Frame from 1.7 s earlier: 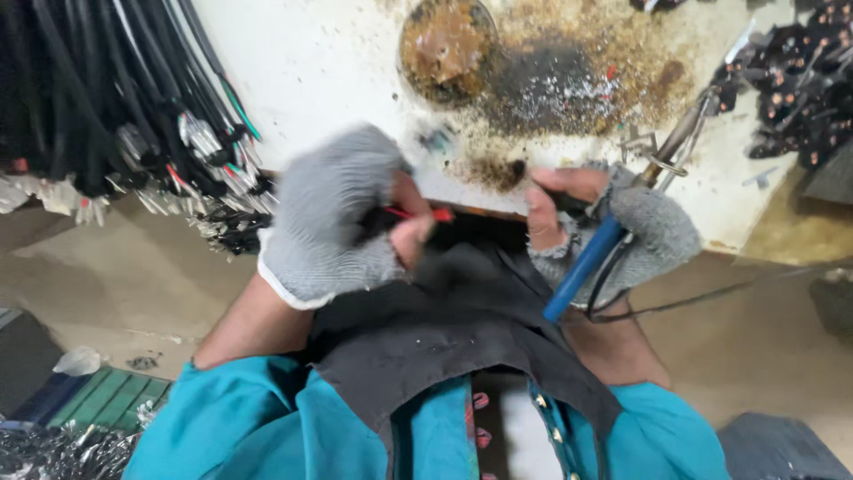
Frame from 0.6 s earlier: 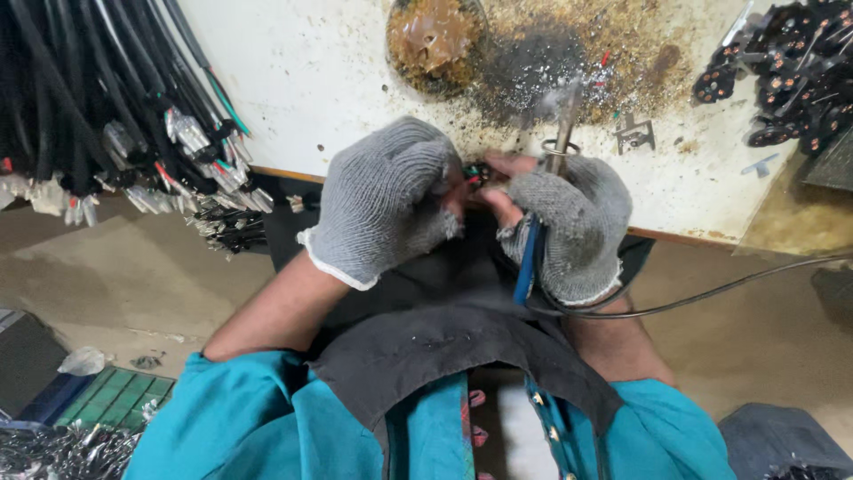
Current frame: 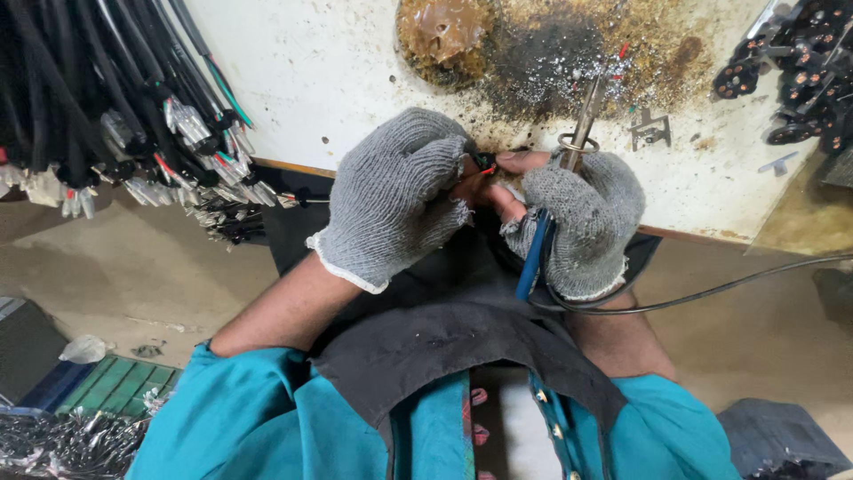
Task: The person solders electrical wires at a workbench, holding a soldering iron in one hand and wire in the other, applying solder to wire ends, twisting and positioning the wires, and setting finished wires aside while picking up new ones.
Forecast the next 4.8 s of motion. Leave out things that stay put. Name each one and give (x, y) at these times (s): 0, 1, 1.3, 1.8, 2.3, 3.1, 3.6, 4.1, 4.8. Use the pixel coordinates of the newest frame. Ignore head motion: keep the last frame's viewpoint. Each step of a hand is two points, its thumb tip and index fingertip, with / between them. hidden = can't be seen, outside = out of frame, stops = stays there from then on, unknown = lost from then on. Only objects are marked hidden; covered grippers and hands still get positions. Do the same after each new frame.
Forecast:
blue-handled soldering iron: (557, 189) (549, 262) (547, 264) (556, 264) (539, 264) (542, 264) (621, 231) (585, 182) (590, 176)
left hand: (467, 198)/(458, 167) (478, 180)/(473, 154) (482, 177)/(477, 156) (479, 179)/(480, 158) (477, 187)/(475, 152) (482, 182)/(474, 158) (468, 194)/(469, 165) stops
right hand: (503, 192)/(514, 177) (514, 246)/(526, 223) (519, 250)/(524, 224) (525, 245)/(533, 230) (515, 253)/(520, 257) (518, 255)/(530, 261) (567, 240)/(578, 195) (507, 173)/(540, 155) (510, 179)/(579, 145)

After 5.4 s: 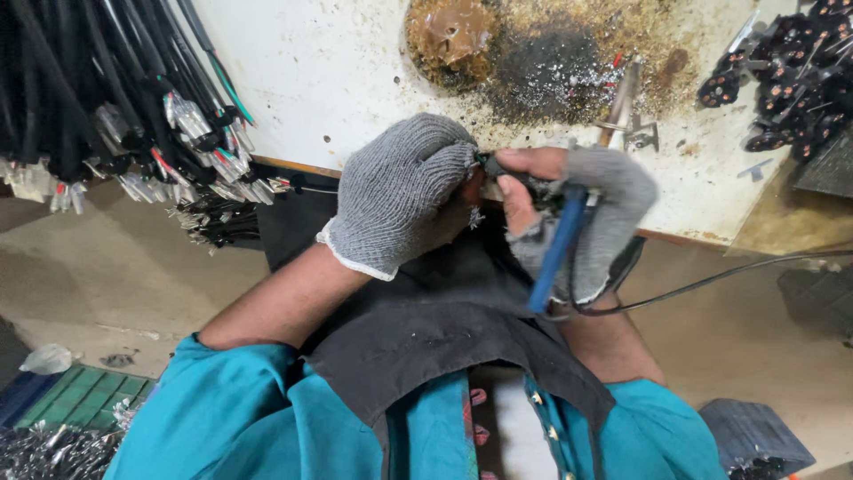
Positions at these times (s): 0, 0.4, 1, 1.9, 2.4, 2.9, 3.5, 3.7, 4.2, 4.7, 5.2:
blue-handled soldering iron: (582, 187) (570, 191) (660, 187) (610, 195) (613, 191) (635, 172) (595, 176) (592, 170) (641, 202) (588, 229) (600, 292)
black cable with coloured wires: hidden hidden hidden hidden hidden hidden hidden hidden (449, 227) (473, 237) (456, 232)
small round black switch: hidden hidden hidden (506, 172) (505, 185) (484, 173) (508, 158) stops
dark cylindrical tool: (522, 180) (521, 183) (588, 168) (557, 189) (553, 194) (576, 138) (553, 174) (551, 173) hidden hidden hidden
right hand: (512, 178)/(579, 160) (502, 175)/(526, 166) (570, 160)/(658, 149) (524, 188)/(567, 178) (525, 186)/(563, 177) (542, 147)/(575, 142) (511, 158)/(543, 167) (509, 152)/(541, 160) (542, 165)/(553, 161) (506, 236)/(510, 217) (509, 244)/(521, 242)

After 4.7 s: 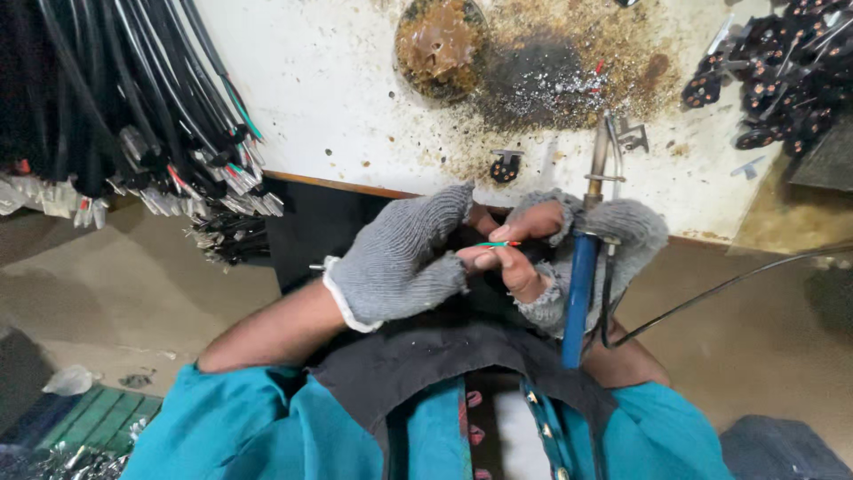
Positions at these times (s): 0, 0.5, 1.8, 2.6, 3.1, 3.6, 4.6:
blue-handled soldering iron: (589, 235) (604, 297) (586, 223) (581, 192) (575, 212) (558, 264) (534, 273)
black cable with coloured wires: (473, 245) (457, 241) (447, 216) (323, 76) (403, 190) (469, 185) (476, 184)
left hand: (483, 272)/(484, 227) (484, 249)/(477, 201) (473, 242)/(468, 224) (372, 79)/(354, 77) (438, 184)/(437, 175) (478, 203)/(470, 180) (481, 205)/(471, 173)
right hand: (508, 245)/(511, 226) (510, 252)/(522, 250) (526, 225)/(539, 210) (498, 180)/(534, 175) (502, 219)/(530, 189) (520, 263)/(535, 226) (505, 239)/(521, 274)

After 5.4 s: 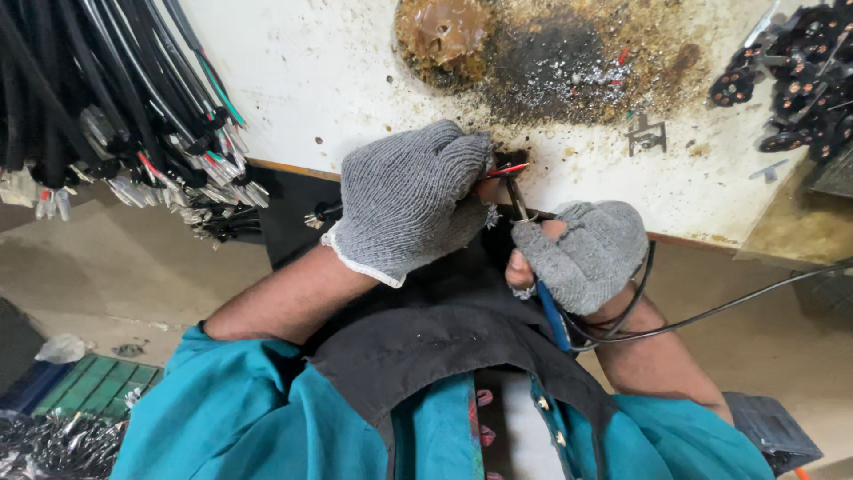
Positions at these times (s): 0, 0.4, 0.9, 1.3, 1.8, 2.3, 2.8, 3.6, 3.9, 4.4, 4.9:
blue-handled soldering iron: (536, 264) (534, 264) (597, 238) (608, 176) (611, 184) (609, 210) (610, 197) (632, 204) (627, 204) (598, 251) (555, 201)
black cable with coloured wires: (482, 176) (482, 176) (483, 174) (487, 176) (487, 177) (461, 199) (458, 202) (326, 56) (327, 57) (430, 232) (463, 183)
small round black switch: (507, 161) (507, 161) (507, 161) (507, 161) (505, 160) (510, 163) (506, 159) outside outside (490, 208) (485, 171)
dark cylindrical tool: hidden hidden (560, 208) (546, 183) (560, 190) hidden hidden (579, 193) (575, 192) hidden hidden
left hand: (484, 202)/(477, 166) (483, 199)/(474, 165) (483, 191)/(471, 167) (485, 192)/(480, 163) (493, 188)/(478, 165) (491, 216)/(483, 187) (483, 225)/(478, 201) (373, 64)/(352, 62) (376, 63)/(353, 62) (470, 266)/(451, 246) (462, 203)/(452, 182)
right hand: (512, 252)/(516, 249) (510, 248)/(525, 262) (549, 236)/(587, 198) (533, 182)/(601, 148) (514, 180)/(526, 175) (512, 198)/(521, 191) (516, 204)/(529, 195) (546, 169)/(570, 176) (544, 171)/(616, 177) (488, 229)/(521, 187) (495, 183)/(502, 162)

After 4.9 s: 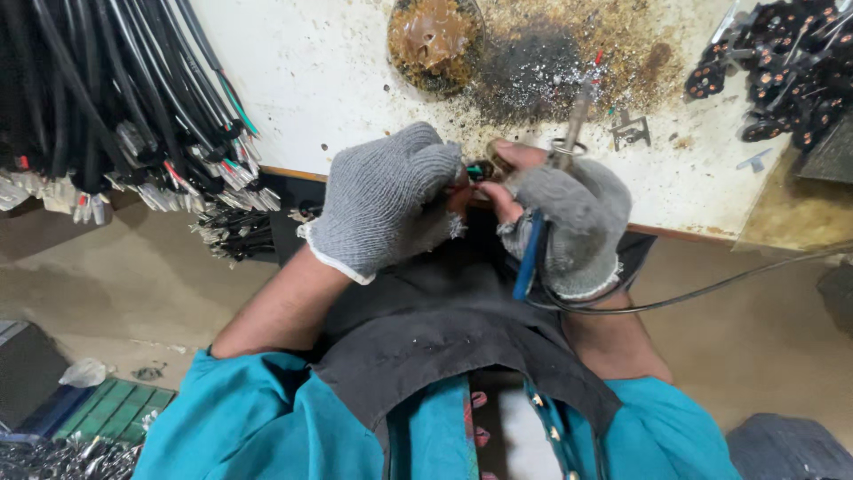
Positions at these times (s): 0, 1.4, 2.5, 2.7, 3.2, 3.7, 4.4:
blue-handled soldering iron: (548, 197) (543, 259) (545, 264) (531, 264) (528, 265) (582, 217) (750, 6)
black cable with coloured wires: (460, 184) (462, 172) (468, 172) stops
left hand: (461, 204)/(449, 183) (473, 178)/(453, 166) (474, 182)/(457, 164) (477, 182)/(458, 166) (474, 182)/(459, 163) (473, 175)/(455, 161) (478, 167)/(463, 159)
right hand: (491, 183)/(495, 161) (507, 254)/(519, 228) (509, 254)/(521, 226) (506, 252)/(514, 248) (504, 252)/(512, 258) (533, 217)/(571, 187) outside

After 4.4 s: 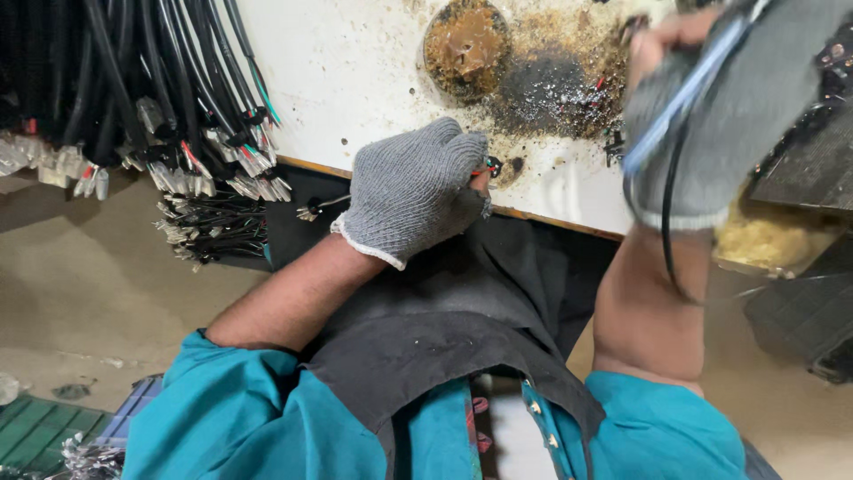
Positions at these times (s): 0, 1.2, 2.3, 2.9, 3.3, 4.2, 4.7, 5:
blue-handled soldering iron: (720, 53) (577, 185) (582, 221) (553, 207) (554, 232) (571, 193) (602, 232) (607, 245)
black cable with coloured wires: (476, 172) (474, 173) (472, 174) (412, 202) hidden hidden hidden hidden
small round black switch: (634, 29) (522, 166) (540, 156) (540, 156) (530, 159) (512, 164) stops
left hand: (484, 172)/(471, 164) (480, 182)/(467, 169) (477, 179)/(464, 169) (403, 223)/(390, 207) (730, 171)/(745, 128) outside (454, 241)/(456, 211) (453, 250)/(456, 221)
right hand: (666, 28)/(709, 7) (531, 164)/(540, 159) (523, 196)/(524, 174) (508, 183)/(508, 169) (543, 165)/(560, 155) (504, 177)/(530, 163) (515, 224)/(544, 210) (510, 236)/(525, 218)

